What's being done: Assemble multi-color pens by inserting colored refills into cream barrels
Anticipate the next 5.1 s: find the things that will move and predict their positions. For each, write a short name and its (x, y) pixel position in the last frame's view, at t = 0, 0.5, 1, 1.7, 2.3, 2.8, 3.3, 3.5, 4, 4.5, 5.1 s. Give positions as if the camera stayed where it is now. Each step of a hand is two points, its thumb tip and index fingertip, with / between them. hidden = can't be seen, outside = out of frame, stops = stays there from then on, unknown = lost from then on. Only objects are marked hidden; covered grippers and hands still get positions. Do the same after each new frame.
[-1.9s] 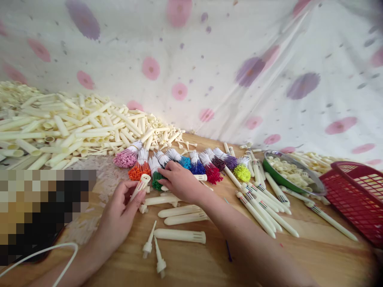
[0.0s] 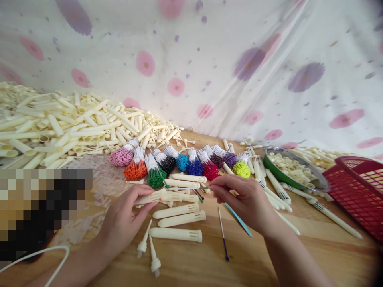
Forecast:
cream slotted pen barrel: (150, 199) (151, 203) (153, 205) (152, 207) (152, 207) (153, 208) (155, 209) (155, 209) (155, 212) (156, 216) (154, 212)
green-tipped refill: (191, 189) (180, 198) (176, 199) (168, 204) (167, 203) (167, 205) hidden hidden hidden hidden hidden
left hand: (153, 199)/(150, 194) (156, 205)/(155, 200) (157, 206)/(157, 202) (158, 208)/(158, 202) (157, 207)/(157, 204) (159, 208)/(158, 203) (157, 210)/(158, 205) (157, 209)/(159, 205) (159, 213)/(159, 210) (159, 216)/(161, 213) (155, 212)/(159, 211)
right hand: (213, 188)/(210, 193) (197, 194)/(194, 199) (191, 198)/(188, 202) (175, 198)/(169, 212) (176, 203)/(174, 206) (180, 205)/(171, 204) (174, 207)/(167, 214) (170, 206)/(168, 216) (172, 209)/(171, 221) (179, 211)/(173, 227) (172, 220)/(165, 218)

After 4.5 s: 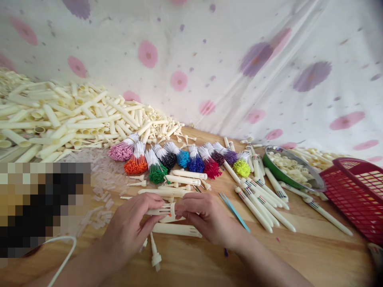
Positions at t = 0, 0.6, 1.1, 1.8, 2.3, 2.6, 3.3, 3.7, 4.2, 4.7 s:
cream slotted pen barrel: (157, 211) (155, 208) (152, 202) (149, 200) (150, 200) (152, 201) stops
black-tipped refill: hidden hidden hidden hidden (175, 157) (193, 196) (185, 198) (182, 200) (182, 202) (179, 201)
left hand: (160, 212)/(162, 208) (156, 208)/(160, 206) (157, 203)/(154, 199) (155, 202)/(151, 198) (154, 202)/(152, 197) (154, 202)/(153, 198) (154, 203)/(155, 201) stops
right hand: (181, 207)/(175, 223) (174, 216)/(166, 214) (182, 182)/(180, 179) (170, 157)/(170, 161) (186, 166)/(188, 174) (213, 193)/(211, 199) (203, 196)/(208, 209) (199, 199)/(207, 211) (198, 203)/(200, 215) (192, 204)/(193, 212)

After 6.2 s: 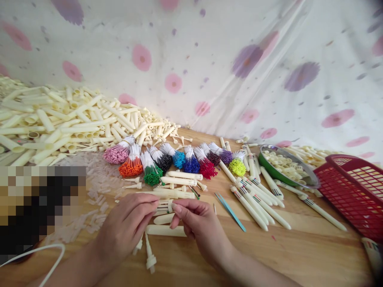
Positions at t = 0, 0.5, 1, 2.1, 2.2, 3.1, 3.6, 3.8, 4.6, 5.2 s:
cream slotted pen barrel: (159, 208) (159, 206) (160, 209) (153, 200) (152, 198) (152, 196) (151, 199) stops
left hand: (151, 210)/(159, 208) (150, 209)/(157, 208) (149, 211)/(160, 211) (151, 203)/(154, 198) (152, 204)/(153, 196) (152, 200)/(156, 188) (154, 202)/(159, 192) (155, 203)/(158, 193) stops
right hand: (172, 203)/(167, 211) (174, 206)/(165, 207) (169, 208)/(165, 220) (182, 194)/(175, 190) (188, 179)/(184, 173) (182, 150)/(182, 155) (187, 156)/(184, 153) (186, 157)/(184, 156) (182, 152)/(179, 155) (185, 156)/(184, 157)

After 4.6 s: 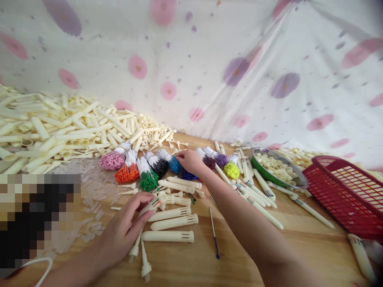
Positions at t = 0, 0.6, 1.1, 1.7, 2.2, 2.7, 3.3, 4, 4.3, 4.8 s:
cream slotted pen barrel: (149, 206) (148, 207) (147, 208) (150, 206) (151, 210) (152, 212) (154, 213) (158, 219) (157, 216) (154, 212)
light-blue-tipped refill: hidden hidden (178, 158) (189, 194) (187, 201) (181, 207) (181, 208) (174, 215) (171, 214) (169, 210)
left hand: (151, 210)/(154, 199) (151, 210)/(154, 201) (149, 211)/(153, 202) (148, 211)/(154, 199) (149, 212)/(154, 205) (152, 214)/(154, 208) (152, 215)/(155, 208) (155, 223)/(161, 211) (153, 222)/(157, 210) (147, 214)/(153, 209)
right hand: (178, 157)/(175, 160) (181, 161)/(180, 162) (186, 165)/(184, 165) (214, 194)/(208, 197) (212, 196)/(207, 199) (203, 202)/(197, 206) (202, 205)/(196, 209) (188, 215)/(180, 218) (176, 215)/(173, 215) (177, 210)/(171, 212)

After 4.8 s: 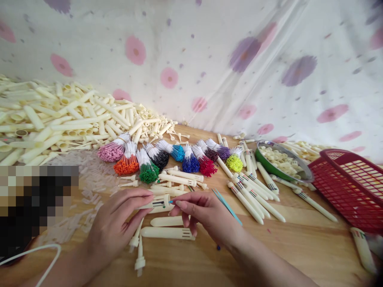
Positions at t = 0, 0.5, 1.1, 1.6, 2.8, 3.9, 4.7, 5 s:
cream slotted pen barrel: (154, 204) (154, 204) (153, 207) (156, 211) (153, 207) hidden (160, 190) (160, 193)
left hand: (146, 207)/(152, 201) (147, 205)/(154, 203) (152, 209)/(155, 204) (153, 213)/(157, 211) (155, 211)/(155, 204) unknown
right hand: (177, 203)/(171, 205) (174, 204)/(168, 204) (173, 205)/(165, 206) (175, 221)/(173, 231) (171, 219)/(165, 204) (175, 198)/(176, 183) (192, 162)/(189, 164) (195, 162)/(193, 160)

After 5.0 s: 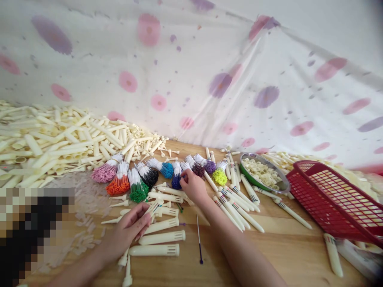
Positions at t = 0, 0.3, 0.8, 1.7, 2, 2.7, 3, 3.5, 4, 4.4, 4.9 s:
cream slotted pen barrel: (148, 213) (149, 217) (151, 218) (153, 217) (149, 221) (155, 223) stops
dark-blue-tipped refill: hidden hidden hidden (177, 187) (190, 203) (182, 213) (181, 215) (172, 217) (170, 216) hidden hidden
left hand: (153, 212)/(152, 218) (152, 212)/(152, 224) (152, 215)/(153, 223) (152, 218)/(155, 220) (150, 223)/(153, 214) (154, 226)/(159, 218) (155, 228)/(161, 220) (156, 229)/(163, 221) (153, 227)/(159, 219) (154, 227)/(161, 220) (155, 230)/(161, 219)
right hand: (183, 179)/(181, 177) (184, 178)/(182, 175) (187, 176)/(186, 180) (188, 190)/(189, 194) (208, 200)/(206, 202) (196, 207)/(194, 212) (194, 210)/(191, 215) (175, 219)/(175, 219) (177, 214)/(173, 215) (174, 217)/(169, 218) (171, 219)/(169, 220)

